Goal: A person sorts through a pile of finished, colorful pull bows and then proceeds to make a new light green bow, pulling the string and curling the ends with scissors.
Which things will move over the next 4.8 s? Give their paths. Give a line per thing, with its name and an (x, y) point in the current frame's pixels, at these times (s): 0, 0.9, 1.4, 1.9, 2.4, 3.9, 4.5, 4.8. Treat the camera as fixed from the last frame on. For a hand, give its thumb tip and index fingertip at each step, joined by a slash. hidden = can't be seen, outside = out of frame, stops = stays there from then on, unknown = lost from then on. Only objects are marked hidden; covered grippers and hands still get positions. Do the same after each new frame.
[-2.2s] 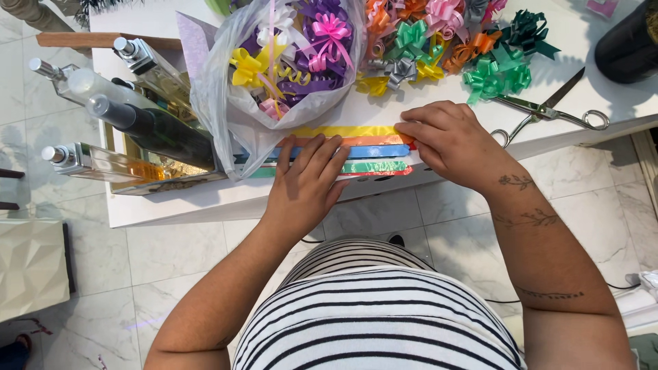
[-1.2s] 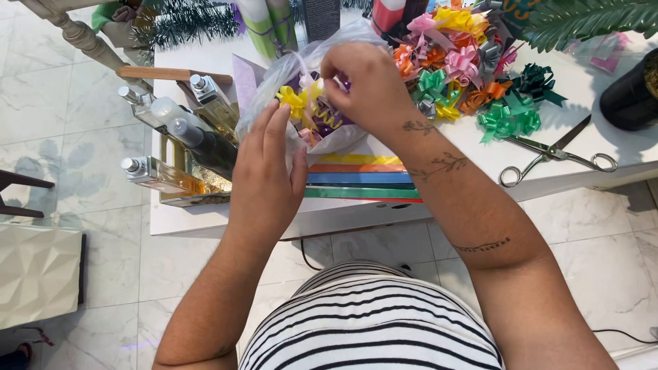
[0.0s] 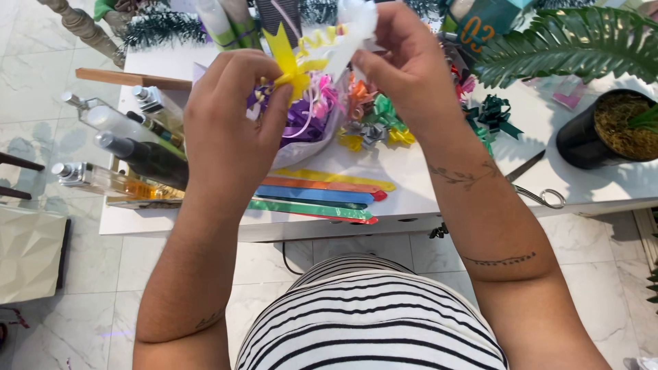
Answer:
yellow pull bow: (293, 70) (440, 82) (435, 89) stops
white pull bow: (353, 29) (436, 139) (425, 135) hidden hidden (429, 134) (428, 140) (478, 112)
bright pink pull bow: (322, 90) hidden hidden (323, 89) (328, 86) (440, 66) stops
left hand: (282, 84)/(277, 80) (422, 78)/(429, 71) (334, 86)/(337, 86) (318, 106)/(302, 92) (225, 103)/(239, 103) (320, 239)/(325, 231) (319, 214)/(320, 210) (320, 215)/(319, 209)
right hand: (354, 55)/(355, 30) (471, 136)/(470, 95) (424, 184)/(411, 177) (374, 128)/(373, 109) (327, 96)/(323, 83) (442, 190)/(438, 174) (419, 166)/(431, 128) (500, 127)/(492, 116)

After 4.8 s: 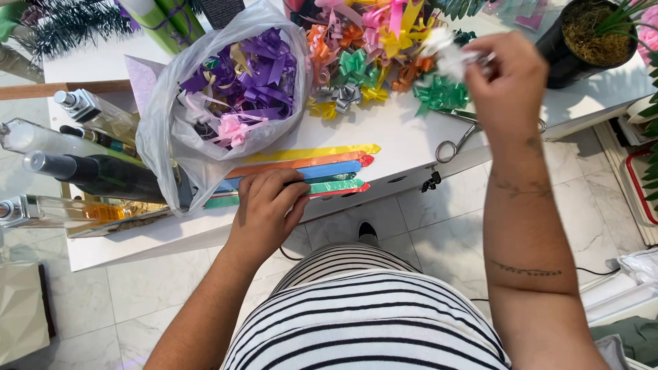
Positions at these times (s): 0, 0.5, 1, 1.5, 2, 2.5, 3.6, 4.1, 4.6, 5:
yellow pull bow: (398, 37) (398, 37) (400, 120) (480, 73) stops
light green pull bow ribbon: (319, 187) (319, 187) (319, 187) (319, 187) (355, 185) (335, 177) (357, 227) (371, 247) (282, 267) (264, 312)
red ribbon strip: (331, 193) (331, 193) (331, 193) (331, 193) (331, 193) (239, 212) (374, 222) (433, 211) (339, 154) (321, 147)
left hand: (308, 195)/(305, 189) (306, 187)/(305, 191) (310, 187)/(304, 189) (327, 194)/(324, 184) (334, 191)/(330, 181) (323, 180)/(325, 172) (299, 214)/(304, 217) (296, 246)/(302, 247) (290, 298)/(283, 292) (270, 297)/(265, 299)
right hand: (474, 64)/(464, 53) (470, 78)/(474, 44) (410, 124)/(400, 121) (493, 106)/(484, 71) (364, 197)/(359, 183) (357, 172)/(357, 165) (405, 199)/(377, 203) (456, 191)/(428, 186) (316, 178)/(292, 142) (319, 218)/(312, 203)

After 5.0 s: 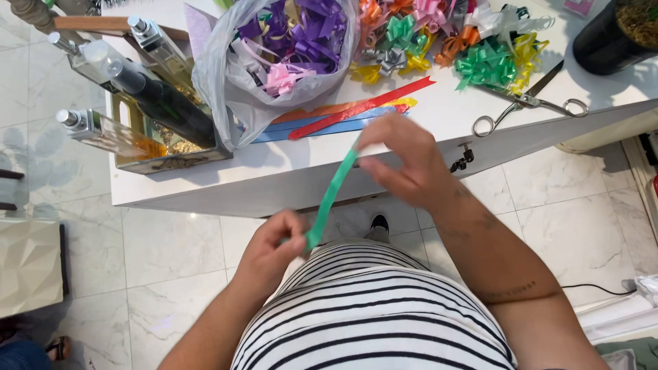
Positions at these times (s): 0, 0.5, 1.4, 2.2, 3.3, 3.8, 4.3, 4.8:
light green pull bow ribbon: (329, 200) (385, 233) (498, 181) (542, 178) (505, 174) (472, 178) (443, 190) (389, 197)
left hand: (302, 241)/(296, 245) (373, 222)/(374, 233) (454, 200)/(450, 196) (515, 190)/(511, 187) (462, 183)/(463, 176) (444, 177)/(449, 170) (418, 178)/(410, 179) (378, 190)/(370, 188)
right hand: (360, 165)/(354, 151) (383, 235)/(379, 221) (486, 175)/(491, 161) (496, 182)/(492, 176) (479, 187)/(478, 184) (455, 177)/(453, 174) (421, 168)/(416, 165) (379, 151)/(375, 148)

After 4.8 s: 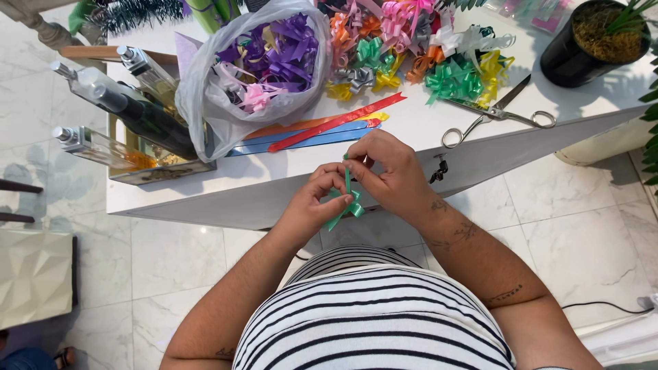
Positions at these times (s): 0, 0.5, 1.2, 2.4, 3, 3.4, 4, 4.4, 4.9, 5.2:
light green pull bow ribbon: (351, 203) (328, 222) (329, 238) (389, 237) (420, 181) (445, 181) (428, 187) (429, 207) (439, 214) (434, 216)
left hand: (351, 199)/(344, 197) (334, 211)/(328, 211) (333, 228)/(322, 229) (386, 240)/(382, 237) (408, 183)/(412, 183) (425, 185)/(423, 182) (411, 181)/(409, 181) (417, 195)/(416, 191) (419, 210)/(418, 206) (419, 208)/(419, 201)
right hand: (347, 162)/(343, 159) (349, 139)/(347, 142) (425, 99)/(426, 106) (407, 207)/(412, 210) (446, 226)/(444, 223) (461, 234)/(452, 227) (434, 200)/(429, 200) (442, 202)/(443, 201) (451, 197)/(448, 198) (438, 202)/(434, 206)

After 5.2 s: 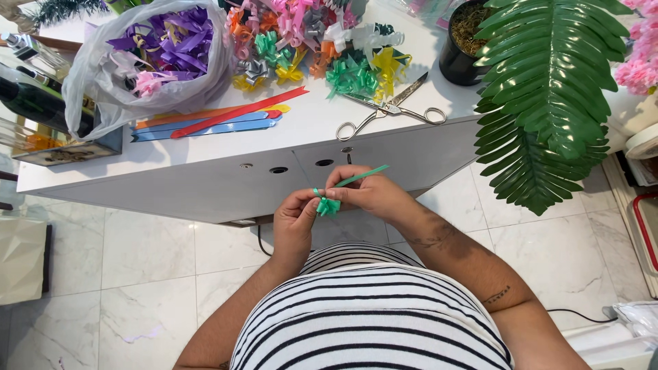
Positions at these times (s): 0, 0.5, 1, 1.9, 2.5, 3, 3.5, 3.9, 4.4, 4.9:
light green pull bow ribbon: (327, 206) (328, 217) (327, 227) (326, 214) (325, 203) (326, 210) (325, 201) (327, 204) (331, 207) (331, 213)
left hand: (317, 198)/(319, 191) (326, 210)/(330, 203) (327, 222)/(329, 216) (322, 210)/(320, 196) (305, 205)/(281, 170) (319, 207)/(289, 168) (326, 205)/(308, 166) (322, 204)/(307, 189) (324, 202)/(319, 182) (327, 202)/(327, 197)
right hand: (325, 191)/(324, 195) (330, 193)/(328, 176) (327, 216)/(332, 216) (335, 208)/(336, 210) (336, 208)/(334, 209) (326, 202)/(334, 214) (331, 192)/(333, 197) (330, 189)/(326, 194) (336, 188)/(331, 194) (339, 193)/(334, 197)

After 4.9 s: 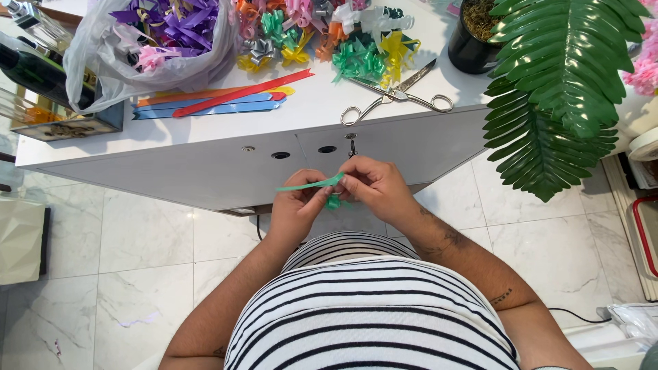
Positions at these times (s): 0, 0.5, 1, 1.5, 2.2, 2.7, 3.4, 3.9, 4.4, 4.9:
light green pull bow ribbon: (333, 198) (334, 213) (336, 222) (339, 219) (346, 217) (345, 206) (345, 203) (325, 187) (287, 179) (241, 184)
left hand: (329, 187)/(329, 182) (331, 198)/(331, 197) (337, 207)/(330, 205) (336, 207)/(336, 196) (341, 218)/(334, 213) (337, 208)/(335, 205) (340, 195)/(336, 193) (324, 184)/(317, 185) (284, 168)/(284, 172) (239, 174)/(249, 179)
right hand: (342, 178)/(336, 182) (340, 181)/(334, 188) (343, 185)/(338, 193) (346, 194)/(343, 196) (355, 187)/(348, 189) (356, 192)/(347, 197) (343, 174)/(345, 167) (326, 154)/(328, 151) (290, 138)/(293, 115) (234, 166)/(232, 155)

